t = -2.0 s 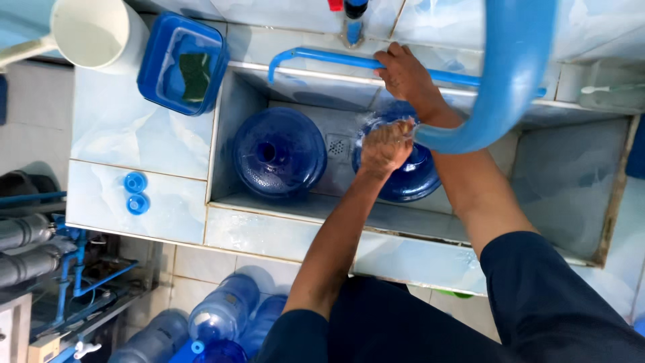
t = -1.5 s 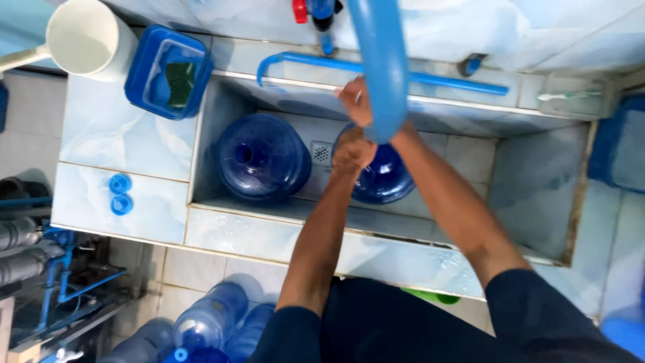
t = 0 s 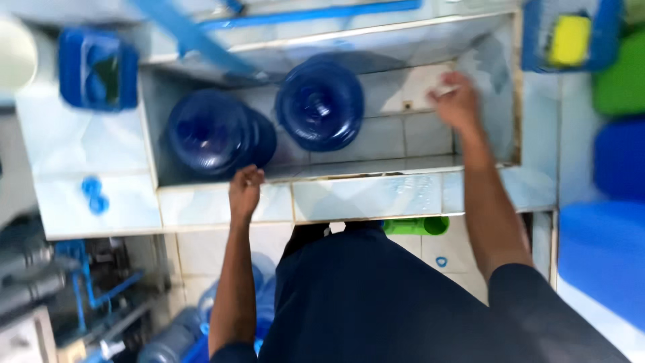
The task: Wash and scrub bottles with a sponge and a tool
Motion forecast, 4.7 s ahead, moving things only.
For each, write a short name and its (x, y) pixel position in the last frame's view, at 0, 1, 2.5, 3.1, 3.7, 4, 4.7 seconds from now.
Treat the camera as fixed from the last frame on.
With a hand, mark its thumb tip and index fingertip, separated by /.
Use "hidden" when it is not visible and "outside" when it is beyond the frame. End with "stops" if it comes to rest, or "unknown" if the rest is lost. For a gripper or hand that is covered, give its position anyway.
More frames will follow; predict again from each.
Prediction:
large blue water jug: (319, 105) (319, 105) (373, 102) (384, 114) stops
yellow and green sponge: (569, 40) (569, 40) hidden (192, 134) (212, 136) (204, 134) (205, 137)
left hand: (261, 173)/(257, 166) (213, 171)/(208, 167) (368, 131)/(357, 104) (249, 193)/(240, 182) (241, 202)/(234, 192) (238, 204)/(233, 194) (238, 206)/(236, 194)
right hand: (438, 86)/(451, 73) (317, 128)/(337, 87) (558, 20)/(559, 34) (184, 153)/(188, 125) (212, 156)/(206, 135) (199, 145)/(191, 129) (187, 142)/(174, 147)

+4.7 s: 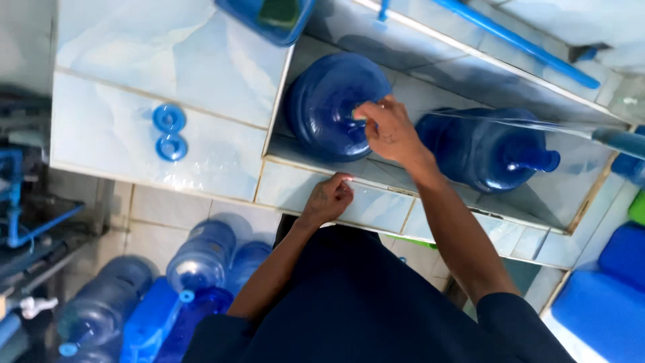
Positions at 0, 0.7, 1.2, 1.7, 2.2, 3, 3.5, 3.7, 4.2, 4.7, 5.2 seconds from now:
large blue water jug: (338, 107) (338, 107) (364, 135) (413, 157) (467, 256) (434, 202) (436, 211) (434, 215) (430, 208) (438, 199) (433, 199)
yellow and green sponge: (360, 110) (355, 112) (388, 140) (436, 181) (489, 297) (423, 189) (429, 201) (433, 213) (439, 227) (455, 203) (462, 219)
blue hooked scrubbing rod: (499, 32) (451, 52) (411, 123) outside (476, 320) (424, 318) (406, 298) (404, 282) (404, 289) (404, 268) (411, 277)
left hand: (353, 195)/(355, 181) (334, 101)/(383, 120) (360, 106)/(375, 121) (432, 171)/(456, 173) (492, 286)/(513, 300) (437, 302)/(436, 288) (430, 312)/(430, 304) (431, 314)/(426, 304) (433, 309)/(426, 304) (424, 300)/(416, 299) (430, 301)/(423, 299)
right hand: (370, 117)/(361, 119) (464, 57)/(467, 48) (514, 168)/(528, 154) outside outside outside outside/(407, 348) outside/(403, 349) outside/(396, 359) (404, 332)/(393, 330) outside/(402, 348)

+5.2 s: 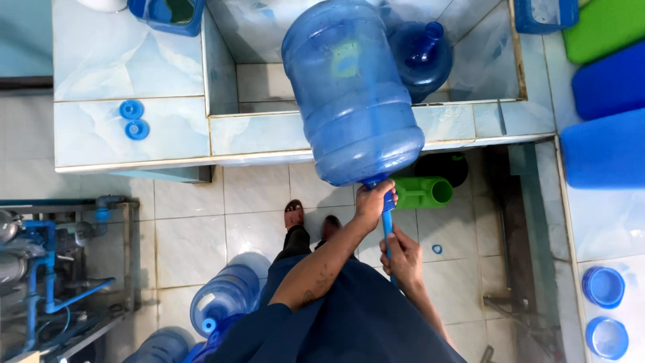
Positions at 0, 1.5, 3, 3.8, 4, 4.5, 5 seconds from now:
large blue water jug: (352, 93) (361, 91) (346, 106) (340, 100) (341, 102) (342, 107) (345, 108)
yellow and green sponge: (345, 59) (337, 76) (322, 43) (322, 51) (329, 50) (330, 55) (344, 72)
blue hooked scrubbing rod: (382, 182) (378, 190) (359, 174) (371, 194) (371, 184) (370, 188) (382, 211)
left hand: (397, 181)/(393, 186) (394, 188)/(391, 192) (388, 199)/(384, 193) (390, 197)/(382, 194) (395, 199)/(388, 195) (386, 205)/(379, 202) (388, 184)/(383, 184)
right hand: (388, 234)/(382, 225) (386, 233)/(386, 221) (378, 228)/(364, 241) (391, 243)/(380, 259) (392, 242)/(379, 256) (388, 243)/(376, 235) (397, 258)/(387, 247)

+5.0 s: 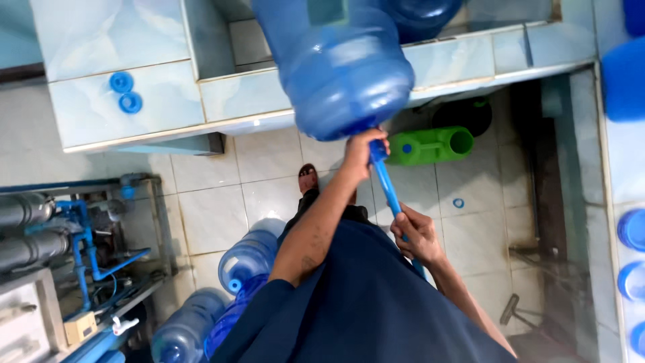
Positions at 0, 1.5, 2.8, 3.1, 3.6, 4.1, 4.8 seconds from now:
large blue water jug: (335, 55) (342, 46) (335, 45) (331, 48) (316, 49) (312, 69) (310, 67)
yellow and green sponge: (326, 11) (338, 14) (343, 24) (350, 30) (331, 35) (339, 71) (328, 70)
blue hooked scrubbing rod: (381, 166) (389, 178) (394, 181) (392, 186) (388, 187) (397, 196) (394, 187)
left hand: (388, 136)/(383, 137) (375, 98)/(377, 107) (362, 68)/(364, 71) (358, 69)/(356, 74) (343, 81)/(361, 86) (360, 114)/(363, 116) (346, 105)/(359, 105)
right hand: (398, 214)/(388, 204) (400, 240)/(396, 220) (410, 244)/(401, 224) (414, 256)/(403, 236) (423, 251)/(406, 241) (379, 164)/(373, 175) (381, 170)/(377, 187)

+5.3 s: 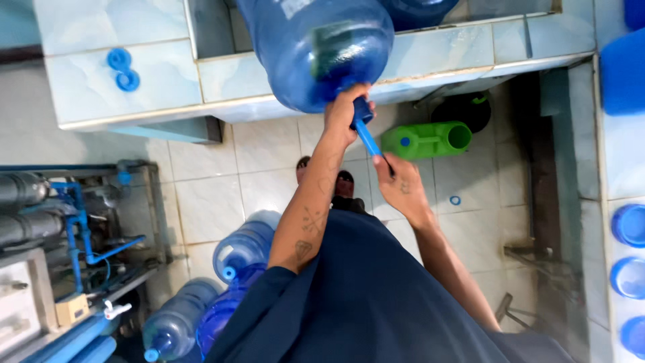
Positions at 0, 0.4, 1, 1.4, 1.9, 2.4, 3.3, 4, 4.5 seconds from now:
large blue water jug: (319, 45) (323, 47) (299, 18) outside outside outside outside stops
yellow and green sponge: (334, 49) (347, 56) (328, 44) (351, 9) outside outside outside outside hidden
blue hooked scrubbing rod: (388, 169) (419, 189) (404, 155) (388, 136) (369, 94) (344, 69) outside outside outside
left hand: (365, 81)/(363, 90) (373, 81)/(373, 91) (362, 17)/(376, 33) outside outside outside outside outside outside
right hand: (378, 156)/(380, 169) (394, 166)/(398, 169) (408, 150)/(396, 167) (388, 128)/(388, 147) (365, 85)/(367, 104) (336, 59)/(337, 73) outside outside outside

